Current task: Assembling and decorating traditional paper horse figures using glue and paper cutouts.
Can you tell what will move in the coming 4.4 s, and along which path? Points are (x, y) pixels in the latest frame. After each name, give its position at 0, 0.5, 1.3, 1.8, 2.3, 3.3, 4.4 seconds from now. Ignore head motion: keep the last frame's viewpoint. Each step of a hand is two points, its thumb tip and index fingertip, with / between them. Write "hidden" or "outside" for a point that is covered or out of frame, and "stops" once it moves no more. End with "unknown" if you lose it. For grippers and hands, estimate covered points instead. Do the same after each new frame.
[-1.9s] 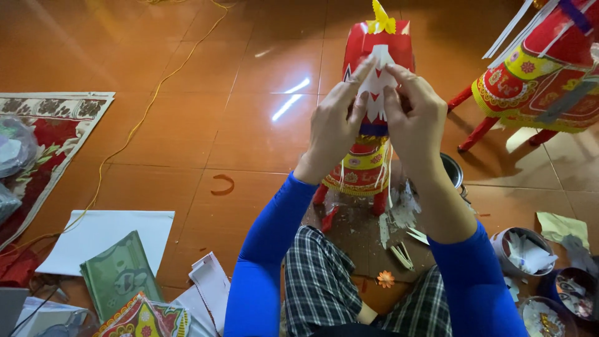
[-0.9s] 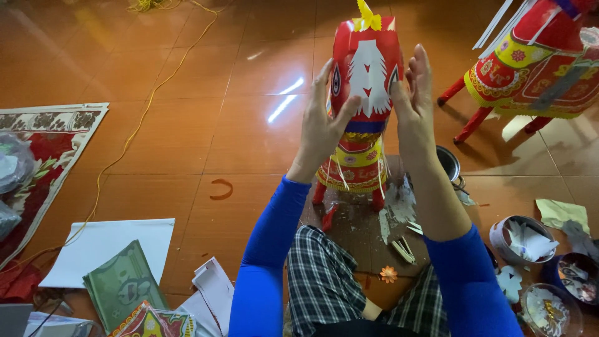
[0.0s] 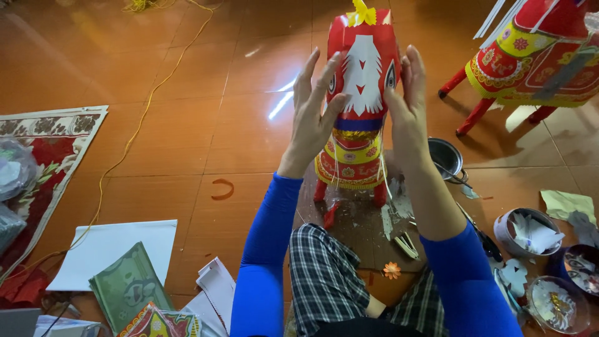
red paper horse figure: (356, 120) (356, 117) (323, 132) stops
left hand: (347, 94)/(335, 58) (348, 94)/(350, 65) (296, 153)/(295, 138) (315, 248)/(312, 250) (313, 243)/(306, 249) (310, 240)/(302, 246) (311, 239)/(303, 243)
right hand: (386, 88)/(409, 47) (383, 60)/(413, 23) (428, 157)/(430, 147) (485, 312)/(486, 311) (531, 323)/(528, 325) outside outside

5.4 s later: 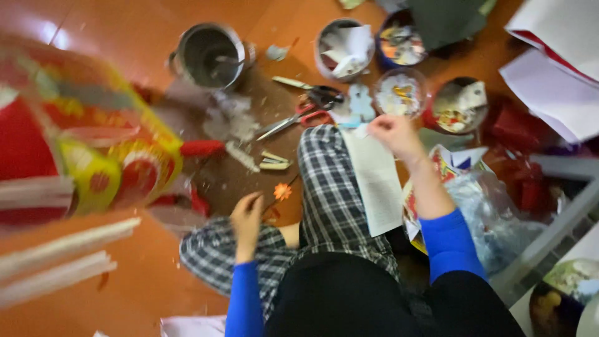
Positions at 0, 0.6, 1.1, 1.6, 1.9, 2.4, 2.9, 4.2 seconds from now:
small round flower cutout: (362, 130) (270, 196) (261, 199) (262, 199) (268, 194) (238, 200) (233, 204) (217, 180)
small round flower cutout: hidden (414, 95) (393, 100) (368, 107) (277, 172) (243, 193) hidden (199, 125)
left hand: (261, 202)/(258, 195) (269, 196)/(266, 191) (259, 199)/(257, 196) (261, 202)/(257, 196) (265, 202)/(263, 195) (246, 202)/(240, 199) (234, 207)/(231, 199) (217, 186)/(213, 179)
right hand: (372, 131)/(372, 129) (422, 92)/(419, 96) (449, 111)/(446, 110) (371, 107)/(372, 96) (283, 169)/(278, 167) (244, 192)/(243, 188) (229, 136)/(221, 134) (205, 126)/(200, 119)

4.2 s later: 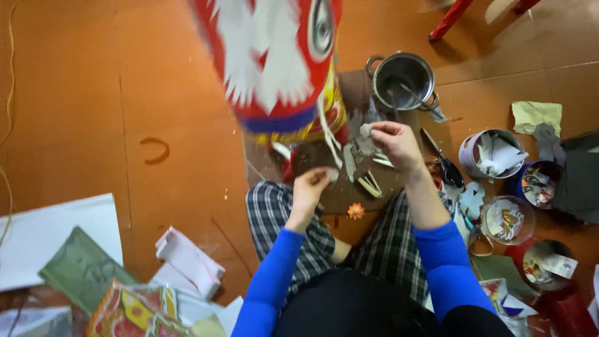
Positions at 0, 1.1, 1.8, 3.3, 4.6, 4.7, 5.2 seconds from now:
red paper horse figure: (285, 80) (285, 80) (285, 80) (300, 67) (289, 59) stops
small round flower cutout: (333, 174) (326, 177) (295, 168) hidden hidden hidden hidden
small round flower cutout: (366, 130) (337, 185) (322, 191) hidden (339, 98) stops
left hand: (330, 178)/(330, 170) (326, 179)/(323, 171) (292, 173)/(289, 163) (259, 93)/(240, 60) (258, 182)/(257, 173) stops
right hand: (371, 134)/(370, 126) (343, 181)/(338, 180) (336, 184)/(326, 181) (333, 66)/(337, 54) (413, 184)/(413, 179) (437, 185)/(437, 180) (489, 166)/(489, 168)

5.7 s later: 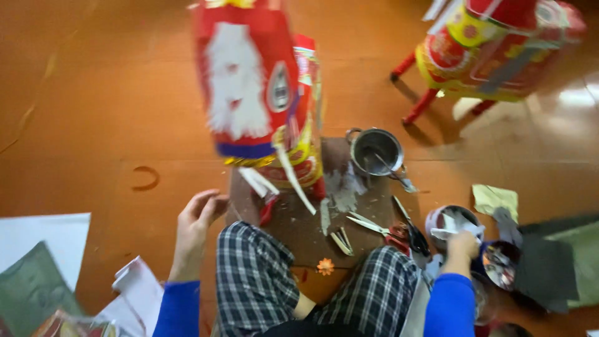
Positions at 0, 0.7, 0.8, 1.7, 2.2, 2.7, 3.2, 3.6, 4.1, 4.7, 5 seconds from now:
red paper horse figure: (267, 112) (300, 101) (306, 101) (304, 157) (300, 161) (292, 168) (290, 177) (299, 153) (302, 172) (263, 145) (263, 145)
blue and white ballpoint pen: hidden hidden (550, 149) (397, 171) (328, 171) (216, 231) (189, 168) (298, 260) (332, 289) (348, 303) (348, 303)
left hand: (211, 200)/(216, 192) (273, 127)/(257, 76) (280, 124)/(268, 77) (282, 254)/(255, 174) (282, 255)/(254, 176) (286, 256)/(257, 179) (284, 256)/(257, 176) (282, 224)/(248, 149) (248, 178)/(234, 139) (294, 240)/(303, 235) (283, 247)/(278, 240)

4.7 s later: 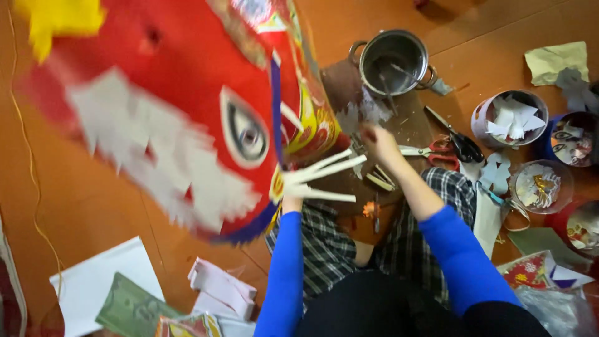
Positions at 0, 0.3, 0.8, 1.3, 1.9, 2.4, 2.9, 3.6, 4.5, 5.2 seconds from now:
red paper horse ear: hidden hidden hidden (332, 185) (328, 223) (320, 212) (318, 204) (345, 202) (343, 189) (340, 190)
small gold foil cutout: hidden hidden hidden hidden hidden hidden hidden (357, 189) (340, 190) (340, 192)
left hand: (308, 172)/(316, 164) (301, 180)/(294, 175) (314, 177)/(312, 172) (330, 189)/(332, 185) (322, 221)/(324, 223) (313, 217)/(316, 214) (315, 211)/(322, 211) (346, 207)/(355, 201) (329, 208)/(332, 199) (330, 204)/(332, 201)
right hand: (359, 139)/(358, 130) (364, 87)/(371, 73) (370, 99)/(371, 83) (341, 192)/(333, 188) (344, 229)/(345, 226) (393, 200)/(393, 196) (469, 194)/(471, 197) (365, 220)/(361, 196) (337, 195)/(339, 191) (339, 192)/(340, 189)

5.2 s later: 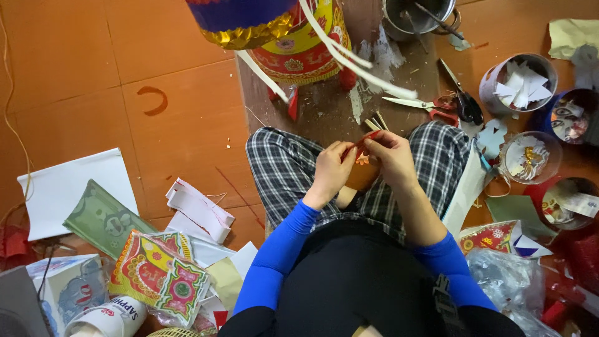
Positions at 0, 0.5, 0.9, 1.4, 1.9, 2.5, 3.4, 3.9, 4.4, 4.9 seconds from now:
red paper horse ear: (293, 106) (293, 106) (306, 113) (322, 122) (336, 129) (351, 133) (351, 160) (346, 143) (351, 143) (354, 145)
small gold foil cutout: hidden hidden hidden hidden hidden hidden hidden hidden (508, 177) (519, 162)
left hand: (354, 151)/(356, 150) (352, 152)/(355, 146) (326, 139)/(327, 138) (330, 131)/(328, 116) (322, 138)/(320, 134) (350, 137)/(354, 125) (341, 164)/(348, 159) (341, 150)/(345, 144) (348, 152)/(348, 145) (350, 154)/(351, 146)
right hand: (365, 142)/(366, 139) (371, 132)/(367, 132) (396, 88)/(392, 73) (387, 61)/(396, 39) (398, 81)/(400, 61) (366, 140)/(352, 132) (384, 156)/(386, 158) (506, 176)/(510, 176) (493, 182)/(491, 178) (507, 168)/(521, 160)

